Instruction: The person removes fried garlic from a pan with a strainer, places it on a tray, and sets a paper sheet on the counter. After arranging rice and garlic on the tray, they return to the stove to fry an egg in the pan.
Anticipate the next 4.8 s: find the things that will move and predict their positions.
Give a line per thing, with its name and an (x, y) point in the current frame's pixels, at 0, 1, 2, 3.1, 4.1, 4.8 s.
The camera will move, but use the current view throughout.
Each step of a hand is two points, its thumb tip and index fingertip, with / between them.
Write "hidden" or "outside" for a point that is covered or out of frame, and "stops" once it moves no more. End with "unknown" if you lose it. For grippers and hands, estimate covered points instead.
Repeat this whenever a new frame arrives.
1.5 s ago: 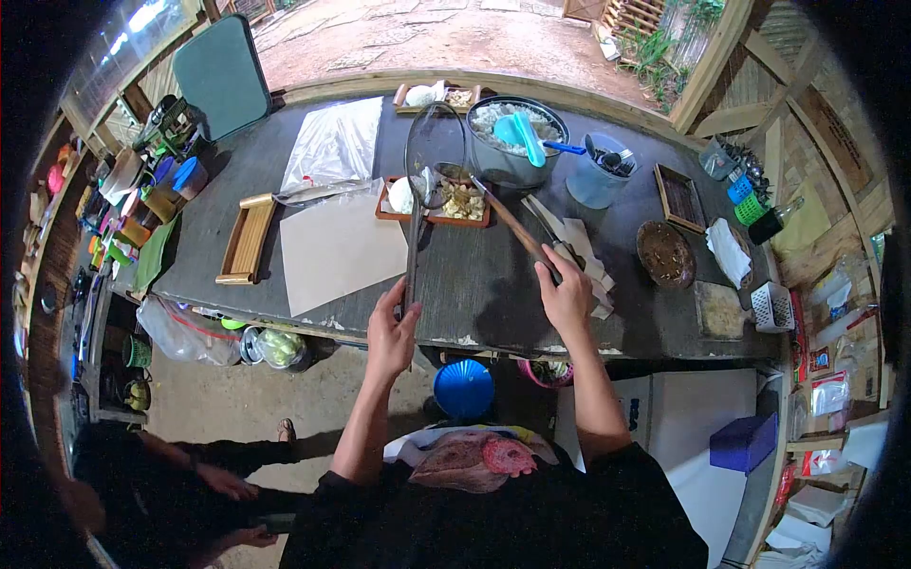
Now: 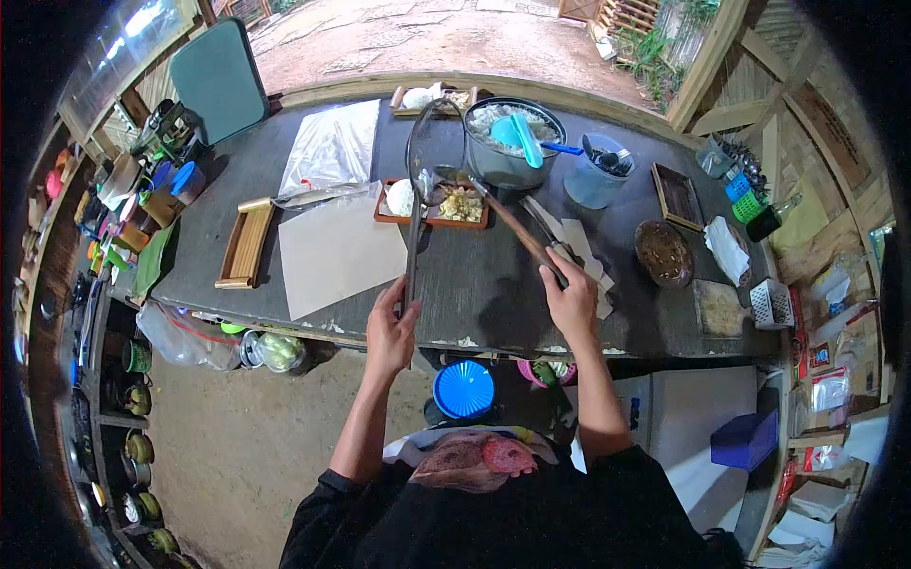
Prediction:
right hand: (548, 268)/(554, 251) (548, 275)/(554, 260) (549, 267)/(556, 249) (548, 269)/(553, 248) (537, 256)/(542, 235) (539, 259)/(544, 238)

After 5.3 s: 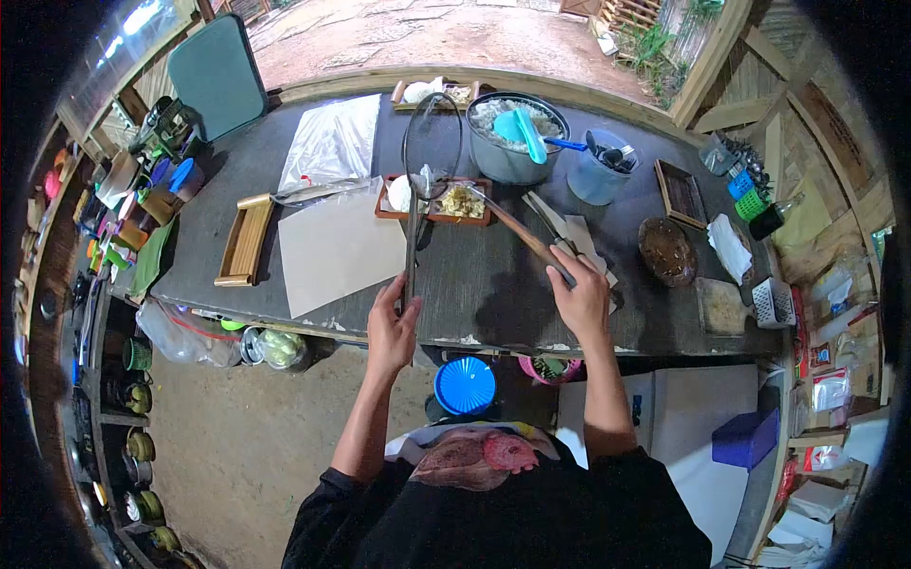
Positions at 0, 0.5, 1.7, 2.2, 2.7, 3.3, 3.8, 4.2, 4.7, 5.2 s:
wire mesh strainer: (421, 175) (423, 174) (419, 174) (411, 174) (407, 178) (381, 184) (195, 359) (166, 514) (150, 526) (101, 476)
slotted spatula with wooden handle: (501, 215) (514, 214) (517, 218) (516, 233) (522, 233) (543, 225) (300, 352) (175, 487) (140, 487) (94, 436)
left hand: (417, 301)/(403, 274) (419, 299)/(404, 272) (416, 299)/(400, 273) (410, 302)/(396, 280) (409, 307)/(394, 282) (392, 327)/(378, 299) (253, 494)/(247, 461) outside/(224, 555) (194, 554)/(194, 549) (129, 501)/(131, 500)
right hand: (553, 266)/(556, 245) (560, 271)/(562, 248) (562, 278)/(563, 256) (553, 282)/(561, 265) (557, 287)/(563, 271) (562, 292)/(557, 280) (401, 393)/(396, 375) (243, 486)/(241, 478) (178, 477)/(180, 475) (119, 431)/(122, 431)

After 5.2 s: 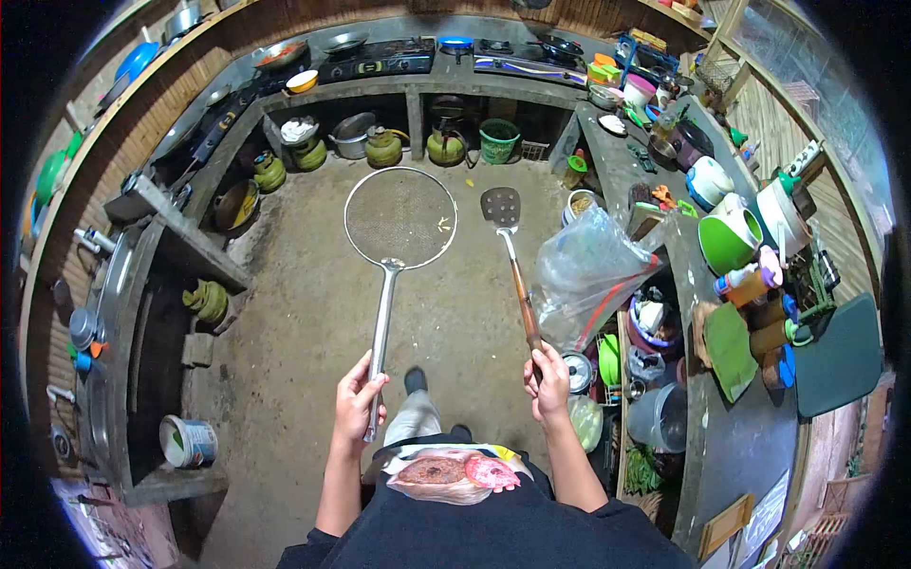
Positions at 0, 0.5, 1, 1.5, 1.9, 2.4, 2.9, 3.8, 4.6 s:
wire mesh strainer: (394, 253) (443, 98) (509, 46) (542, 19) (556, 21) (553, 32) (553, 36) (561, 25) hidden
slotted spatula with wooden handle: (518, 280) (516, 113) (558, 72) (580, 40) (579, 34) (568, 37) (566, 38) (570, 34) hidden
left hand: (381, 378)/(375, 352) (416, 157)/(415, 153) (489, 75)/(487, 74) (527, 39)/(524, 39) (533, 33)/(532, 32) (533, 40)/(534, 39) (531, 42)/(531, 43) (562, 50)/(564, 49) (526, 139)/(529, 145)
right hand: (537, 350)/(530, 342) (532, 172)/(529, 172) (564, 115)/(562, 116) (583, 69)/(584, 70) (581, 56)/(586, 55) (570, 60)/(575, 56) (565, 58)/(571, 55) (578, 80)/(580, 86) (441, 192)/(441, 198)

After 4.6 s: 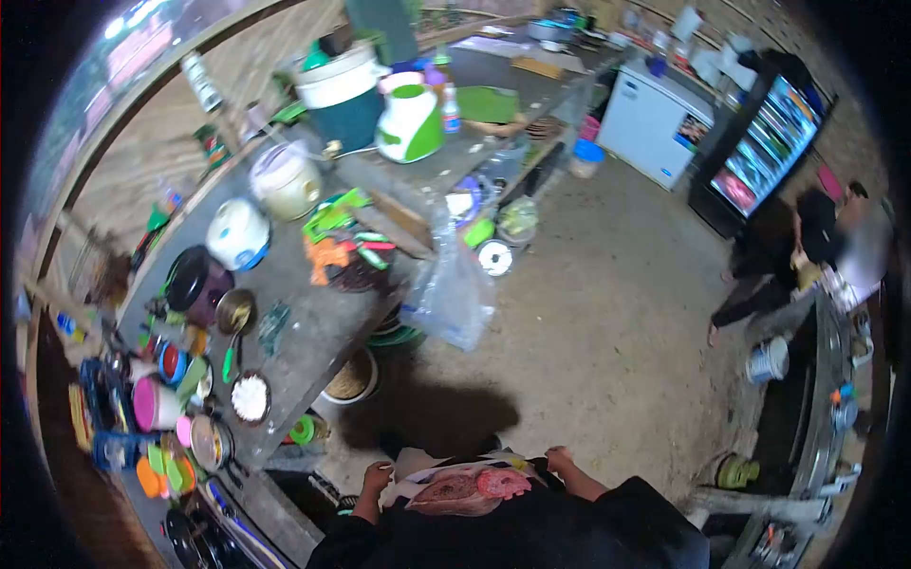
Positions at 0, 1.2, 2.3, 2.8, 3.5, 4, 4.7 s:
left hand: (394, 469)/(391, 463) (556, 248)/(551, 246) (615, 106)/(612, 103) (592, 69)/(590, 66) (556, 56)/(552, 53) (553, 55)/(549, 53) (545, 52)/(542, 49)
right hand: (542, 461)/(544, 456) (626, 322)/(627, 321) (642, 134)/(640, 133) (610, 73)/(608, 72) (570, 50)/(569, 46) (566, 49)/(566, 46) (561, 50)/(561, 48)

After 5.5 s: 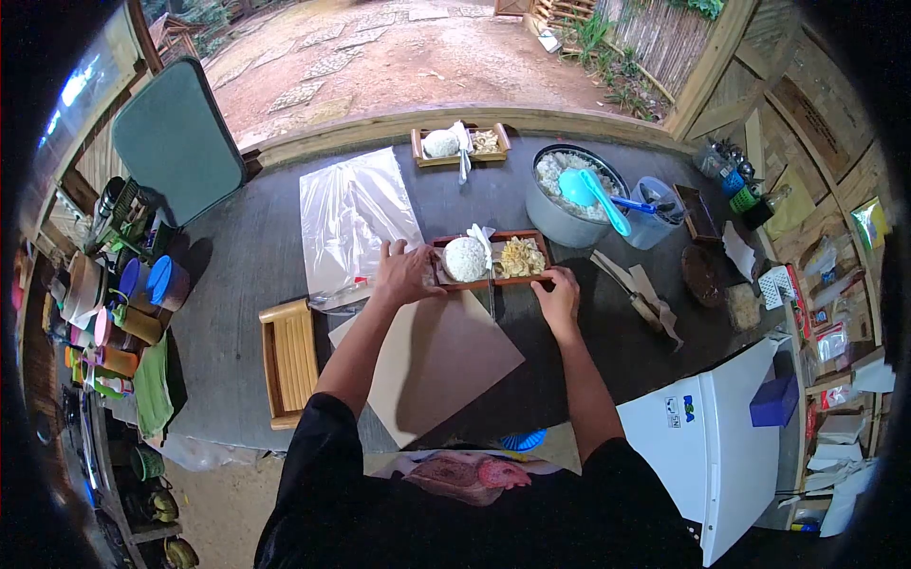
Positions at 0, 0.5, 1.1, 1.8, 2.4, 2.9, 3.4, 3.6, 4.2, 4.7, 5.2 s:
red-brown tray with rice and garlic: (492, 260) (484, 248) (472, 225) (465, 202) stops
left hand: (442, 294)/(427, 250) (433, 279)/(420, 248) (425, 255)/(415, 240) (418, 226)/(413, 214) (419, 223)/(411, 211) (415, 327)/(406, 308) (441, 396)/(421, 369) (446, 402)/(429, 372) (450, 488)/(453, 479) (380, 543)/(377, 540) outside
right hand: (535, 283)/(546, 275) (527, 273)/(536, 266) (513, 245)/(520, 238) (501, 229)/(513, 213) (496, 227)/(511, 207) (477, 308)/(486, 283) (475, 361)/(487, 329) (487, 375)/(502, 342) (538, 463)/(543, 451) (541, 516)/(543, 508) (539, 526)/(536, 521)

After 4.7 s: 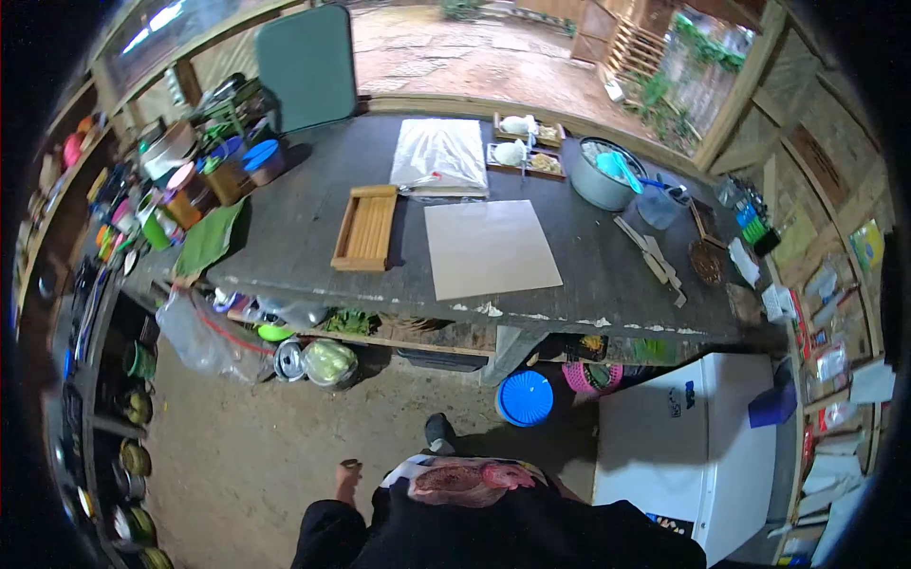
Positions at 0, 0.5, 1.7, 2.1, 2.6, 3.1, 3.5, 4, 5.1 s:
left hand: (363, 463)/(360, 461) (398, 562)/(393, 558) (277, 557)/(277, 556) (214, 520)/(218, 522) (196, 482)/(199, 483) (129, 412)/(132, 413) (106, 372)/(109, 374) (72, 323)/(72, 324) (74, 304)/(72, 302)
right hand: (535, 472)/(537, 465) (529, 486)/(527, 483) (368, 474)/(375, 469) (227, 409)/(228, 409) (180, 384)/(183, 385) (177, 356)/(180, 359) (131, 310)/(132, 311) (102, 289)/(103, 288) (100, 284)/(102, 283)

